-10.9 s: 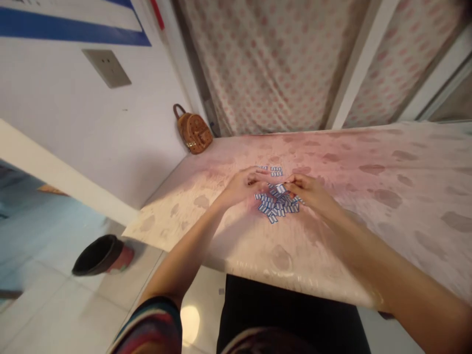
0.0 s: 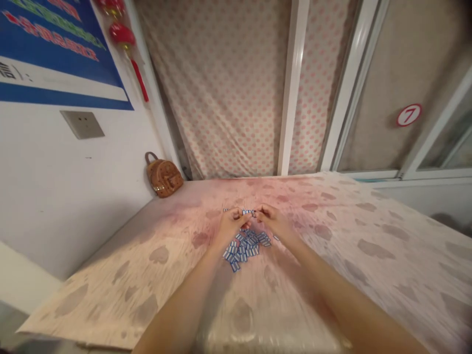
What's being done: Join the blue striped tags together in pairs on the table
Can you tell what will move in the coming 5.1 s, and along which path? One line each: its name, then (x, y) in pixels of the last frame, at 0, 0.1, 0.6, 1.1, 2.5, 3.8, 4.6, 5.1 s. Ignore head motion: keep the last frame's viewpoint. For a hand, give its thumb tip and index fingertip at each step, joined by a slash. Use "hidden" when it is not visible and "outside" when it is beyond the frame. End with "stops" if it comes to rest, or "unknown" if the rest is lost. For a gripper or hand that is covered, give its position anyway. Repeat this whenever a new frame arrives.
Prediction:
stack of blue striped tags: (248, 212) (250, 214) (266, 211) (255, 226) (256, 220) (249, 214) stops
left hand: (254, 212)/(245, 220) (254, 215)/(246, 221) (231, 223)/(232, 223) (240, 230)/(239, 228) (252, 221)/(248, 222) (244, 214)/(245, 216) stops
right hand: (254, 211)/(256, 215) (257, 213)/(258, 217) (273, 211)/(273, 214) (263, 223)/(263, 226) (263, 220)/(263, 223) (266, 223)/(263, 224) (264, 237)/(265, 239) (264, 230)/(262, 233)

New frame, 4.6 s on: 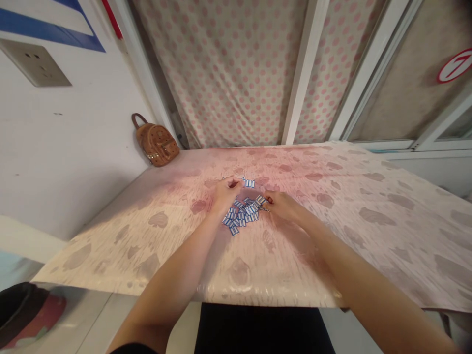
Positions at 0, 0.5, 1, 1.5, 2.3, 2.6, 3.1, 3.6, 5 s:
stack of blue striped tags: (249, 183) (250, 185) (255, 188) (259, 190) (259, 187) (259, 188) (251, 183) (251, 183) (247, 181)
left hand: (243, 183)/(244, 184) (245, 184)/(246, 185) (250, 187)/(251, 188) (254, 188)/(254, 190) (254, 187)/(254, 189) (254, 187)/(254, 190) (245, 183)/(246, 184) (245, 183)/(245, 184) (242, 181)/(243, 182)
right hand: (265, 205)/(266, 207) (265, 198)/(263, 201) (266, 193)/(268, 198) (265, 192)/(269, 198) (262, 195)/(257, 184) (263, 192)/(256, 185) (263, 205)/(258, 200) (264, 205)/(261, 201) (264, 203)/(258, 197)

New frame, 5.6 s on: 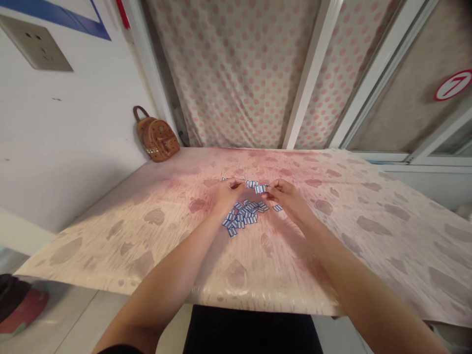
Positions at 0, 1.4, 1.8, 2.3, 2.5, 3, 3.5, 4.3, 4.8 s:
stack of blue striped tags: (251, 184) (259, 185) (259, 185) (248, 179) (247, 179) (252, 184) (259, 188) (262, 189) (253, 184)
blue striped tag: hidden hidden hidden (262, 204) (262, 202) (265, 188) hidden hidden hidden
left hand: (246, 184)/(248, 185) (254, 185)/(255, 186) (253, 185)/(254, 185) (242, 179)/(243, 179) (243, 180)/(243, 180) (246, 184)/(248, 185) (255, 189)/(256, 189) (257, 187)/(257, 191) (247, 184)/(249, 185)
right hand: (266, 187)/(271, 190) (262, 190)/(263, 177) (264, 190)/(261, 179) (263, 208)/(262, 204) (266, 204)/(262, 202) (273, 193)/(271, 198) (268, 192)/(271, 198) (264, 196)/(259, 186) (269, 201)/(270, 198)

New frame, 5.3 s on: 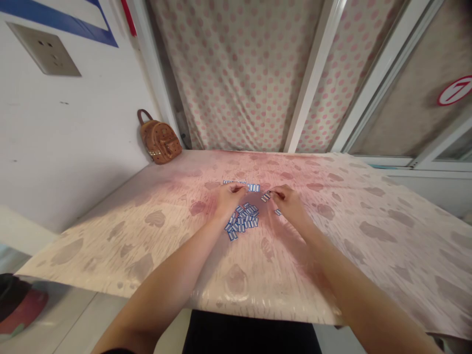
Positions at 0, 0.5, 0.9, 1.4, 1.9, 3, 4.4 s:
stack of blue striped tags: (253, 187) (260, 190) (261, 191) (261, 191) (252, 182) (252, 184) (261, 194)
left hand: (247, 188)/(249, 188) (253, 190)/(255, 190) (255, 191)/(257, 192) (256, 190)/(257, 191) (247, 183)/(247, 184) (246, 184)/(247, 185) (256, 192)/(256, 193)
right hand: (274, 193)/(269, 196) (268, 195)/(270, 198) (268, 195)/(269, 198) (264, 197)/(262, 183) (262, 202)/(260, 197) (276, 201)/(270, 202) (269, 199)/(271, 205)

